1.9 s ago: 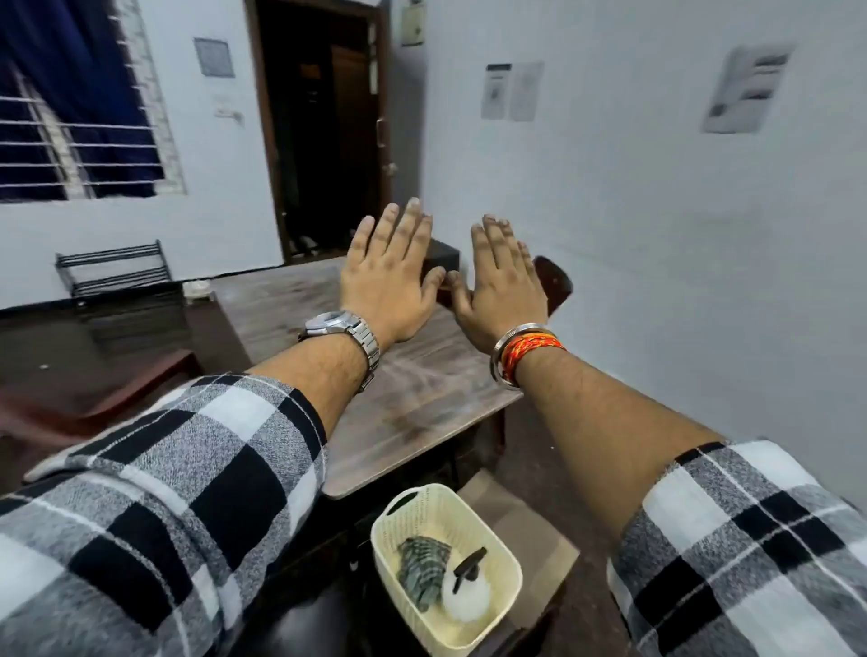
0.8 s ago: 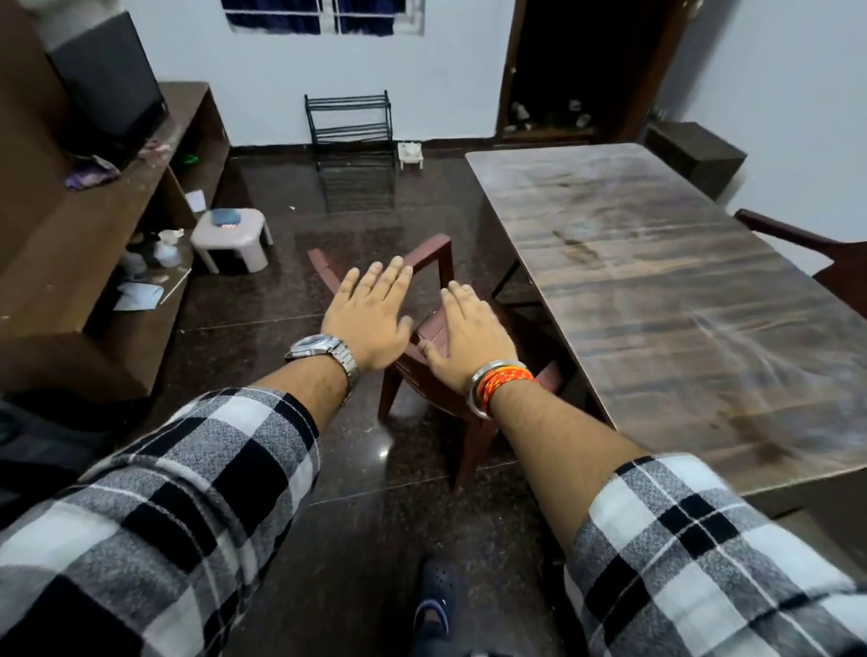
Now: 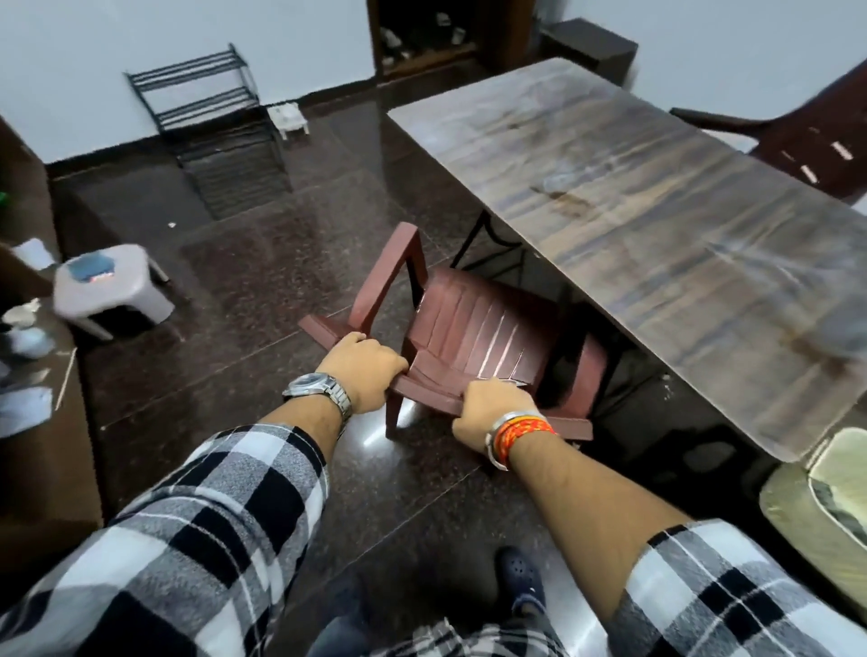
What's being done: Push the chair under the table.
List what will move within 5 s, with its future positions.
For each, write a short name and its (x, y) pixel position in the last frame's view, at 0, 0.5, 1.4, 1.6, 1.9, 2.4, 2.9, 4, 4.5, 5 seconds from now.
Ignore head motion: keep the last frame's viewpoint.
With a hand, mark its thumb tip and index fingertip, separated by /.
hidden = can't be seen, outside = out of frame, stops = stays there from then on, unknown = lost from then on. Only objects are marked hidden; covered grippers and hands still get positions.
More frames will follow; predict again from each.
maroon plastic armchair: (463, 350) (428, 331) (374, 287) (380, 282) (397, 267) (427, 266) (443, 265) (442, 277) stops
left hand: (380, 384)/(400, 377) (360, 353)/(374, 363) (304, 284)/(320, 291) (308, 273)/(322, 282) (325, 252)/(338, 260) (353, 242)/(363, 250) (368, 236)/(379, 244) (361, 93)/(377, 88) (400, 17)/outside outside
right hand: (461, 415)/(472, 405) (408, 398)/(429, 389) (314, 317)/(343, 319) (323, 315)/(345, 312) (339, 289)/(358, 289) (372, 277)/(387, 278) (388, 268)/(402, 268) (372, 114)/(395, 109) (410, 24)/(433, 10) outside

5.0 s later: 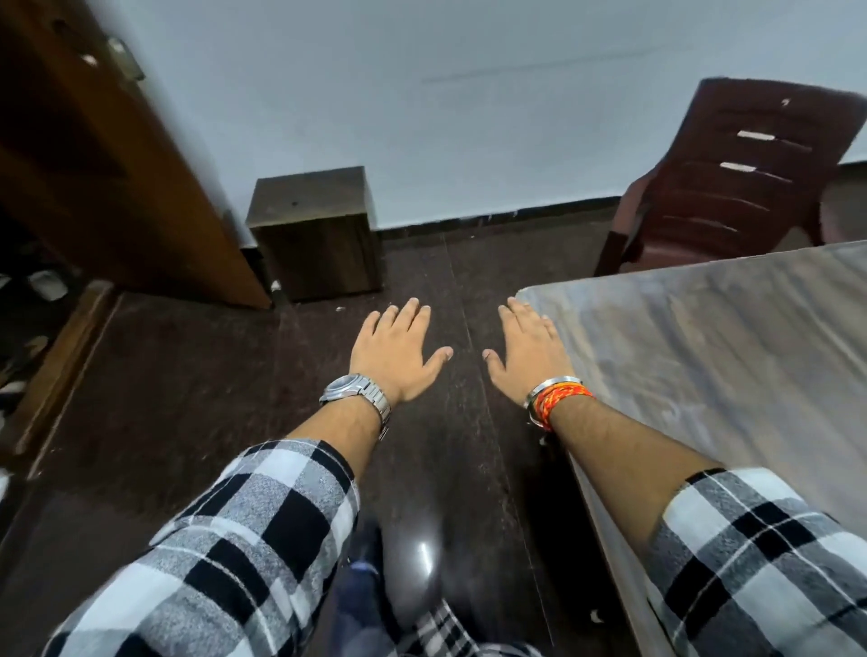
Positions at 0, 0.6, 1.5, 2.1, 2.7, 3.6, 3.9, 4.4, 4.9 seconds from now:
maroon plastic armchair: (725, 196) (725, 196) (725, 196) (733, 190) (730, 179) (715, 169) (716, 167) (723, 165) (732, 155)
left hand: (448, 344)/(425, 302) (498, 151)/(501, 127) (686, 66)/(732, 42) (797, 90)/(831, 91) (794, 97)/(803, 110) (710, 104)/(720, 115) (705, 109)/(717, 120) (709, 118)/(724, 128) (713, 123)/(729, 122)
right hand: (489, 347)/(505, 302) (526, 176)/(552, 154) (700, 64)/(734, 66) (765, 83)/(789, 97) (783, 89)/(783, 97) (700, 101)/(703, 105) (698, 106)/(701, 113) (699, 119)/(705, 124) (702, 125)/(707, 130)

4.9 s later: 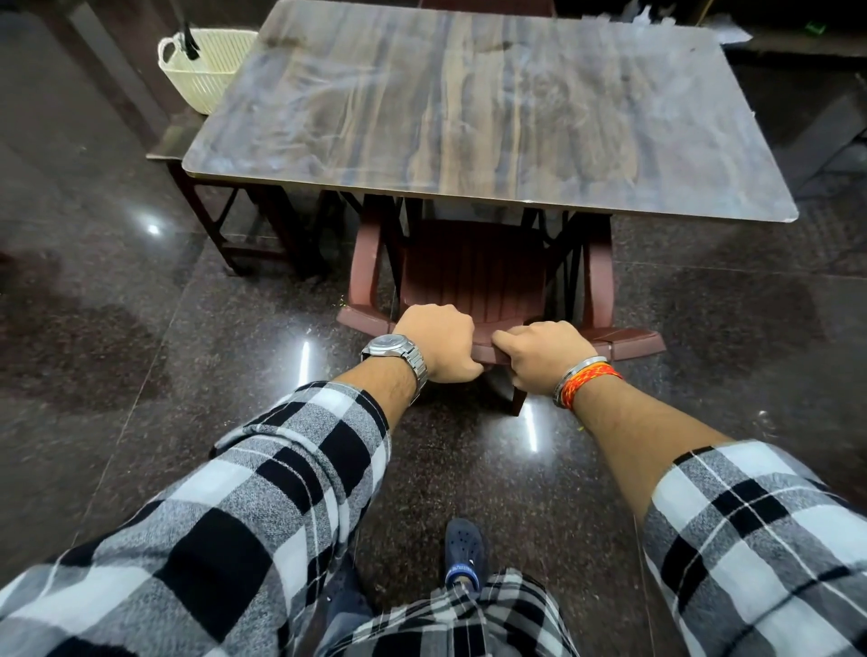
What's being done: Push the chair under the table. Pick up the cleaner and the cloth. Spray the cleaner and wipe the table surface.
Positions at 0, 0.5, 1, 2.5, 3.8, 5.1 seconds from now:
maroon plastic armchair: (481, 298) (463, 301) (302, 274) hidden hidden hidden
white spray bottle with black nozzle: (191, 49) (191, 49) (191, 49) (186, 46) (207, 21) (292, 33)
green checked cloth: hidden hidden hidden (204, 48) outside (358, 45)
left hand: (484, 358)/(455, 349) (426, 366)/(420, 333) (145, 235)/(164, 215) (184, 43)/(173, 27) outside outside
right hand: (506, 359)/(504, 345) (456, 384)/(486, 353) (213, 228)/(219, 220) (200, 53)/(218, 45) outside (368, 30)/(373, 27)

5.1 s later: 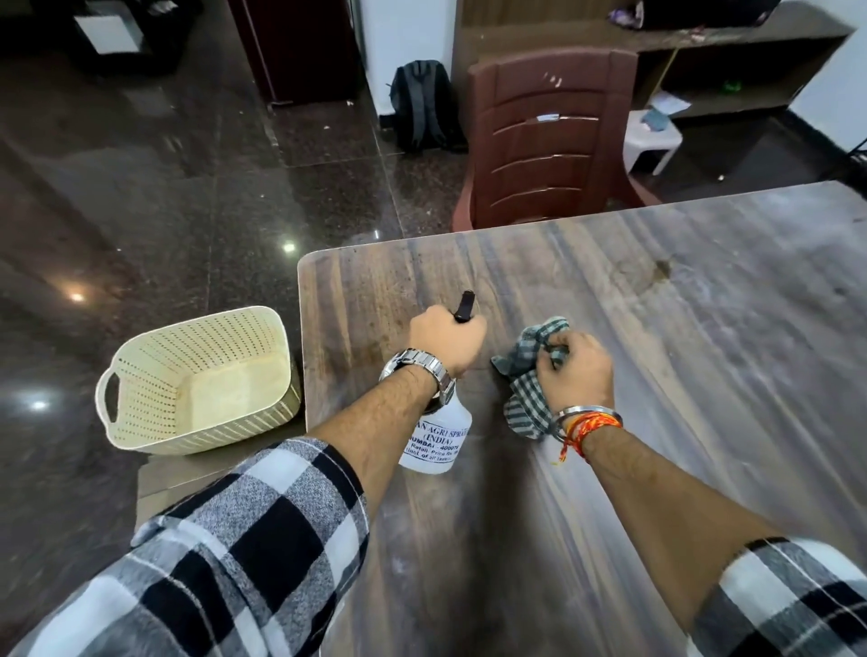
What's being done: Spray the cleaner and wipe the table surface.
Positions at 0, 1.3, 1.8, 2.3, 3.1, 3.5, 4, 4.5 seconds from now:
white spray bottle with black nozzle: (439, 413) (347, 405) (394, 416) (403, 471) outside outside outside outside
green checked cloth: (532, 377) (327, 283) (552, 253) (421, 315) (399, 406) (565, 415) (599, 449) (363, 624)
left hand: (477, 320)/(472, 343) (347, 311)/(347, 316) (398, 318)/(392, 328) (415, 334)/(408, 349) (357, 497)/(361, 524) (376, 543)/(379, 579) outside outside
right hand: (548, 353)/(552, 342) (312, 302)/(296, 283) (528, 262)/(534, 245) (412, 338)/(399, 308) (392, 441)/(379, 404) (527, 433)/(536, 397) (571, 472)/(572, 431) outside/(335, 638)

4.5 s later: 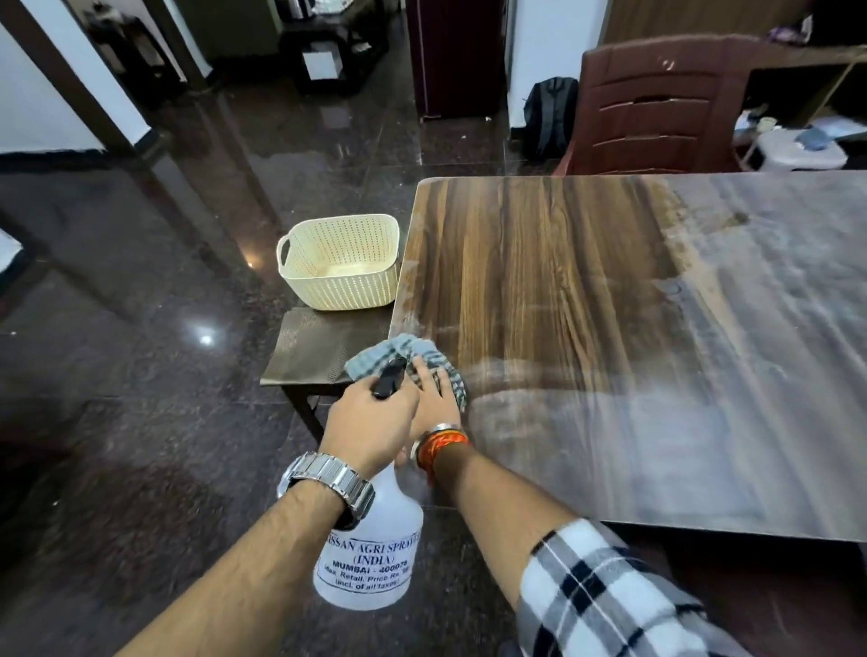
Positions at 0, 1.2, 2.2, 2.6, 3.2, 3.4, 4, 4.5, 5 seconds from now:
white spray bottle with black nozzle: (370, 522) (344, 630) (391, 406) (386, 372) (398, 283) (400, 262) (420, 265) (502, 320) (489, 373)
green checked cloth: (409, 370) (636, 463) (446, 293) (478, 264) (432, 227) (436, 213) (610, 202) (609, 273) (510, 335)
left hand: (412, 397)/(406, 415) (402, 488)/(387, 514) (408, 312)/(406, 327) (404, 294)/(400, 304) (410, 213)/(412, 229) (411, 188)/(413, 199) (437, 205)/(439, 216) (525, 244)/(522, 261) (510, 279)/(510, 299)
right hand: (388, 416)/(389, 376) (597, 469)/(616, 440) (425, 308)/(419, 287) (449, 277)/(447, 257) (409, 242)/(407, 223) (413, 225)/(412, 209) (582, 202)/(597, 195) (586, 282)/(589, 261) (466, 352)/(460, 336)

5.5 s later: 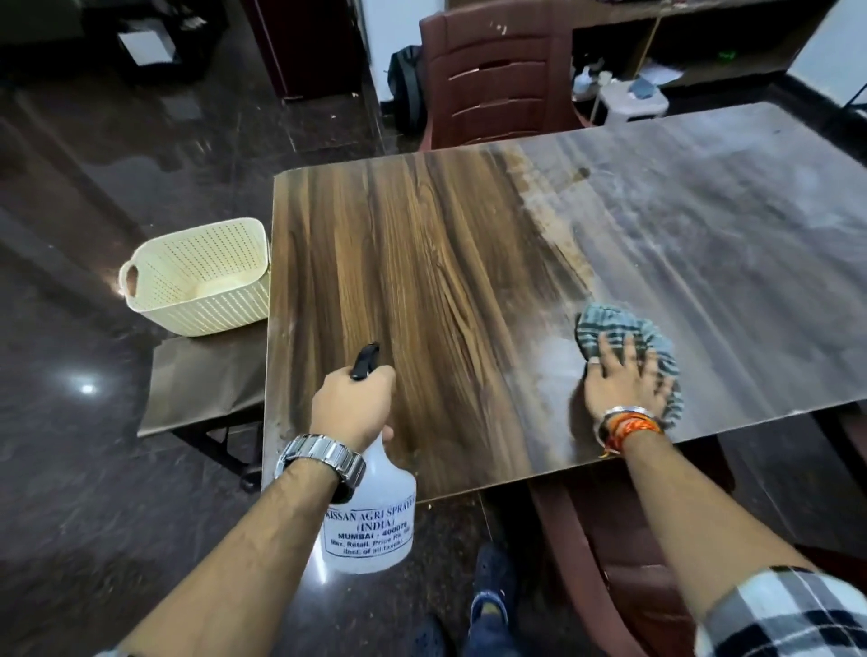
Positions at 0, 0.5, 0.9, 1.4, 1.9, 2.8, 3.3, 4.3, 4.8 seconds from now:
white spray bottle with black nozzle: (368, 494) (327, 545) (504, 581) (747, 555) (804, 479) outside outside outside outside
green checked cloth: (629, 356) (374, 447) (577, 389) (837, 350) (700, 371) outside outside outside (854, 240)
left hand: (385, 379)/(389, 395) (348, 406)/(346, 422) (519, 444)/(513, 455) (719, 423)/(737, 448) (784, 352)/(796, 373) outside outside outside outside
right hand: (595, 362)/(606, 336) (330, 496)/(313, 503) (552, 414)/(541, 377) (806, 360)/(800, 334) (691, 400)/(657, 375) outside/(838, 333) outside outside (852, 259)/(823, 237)

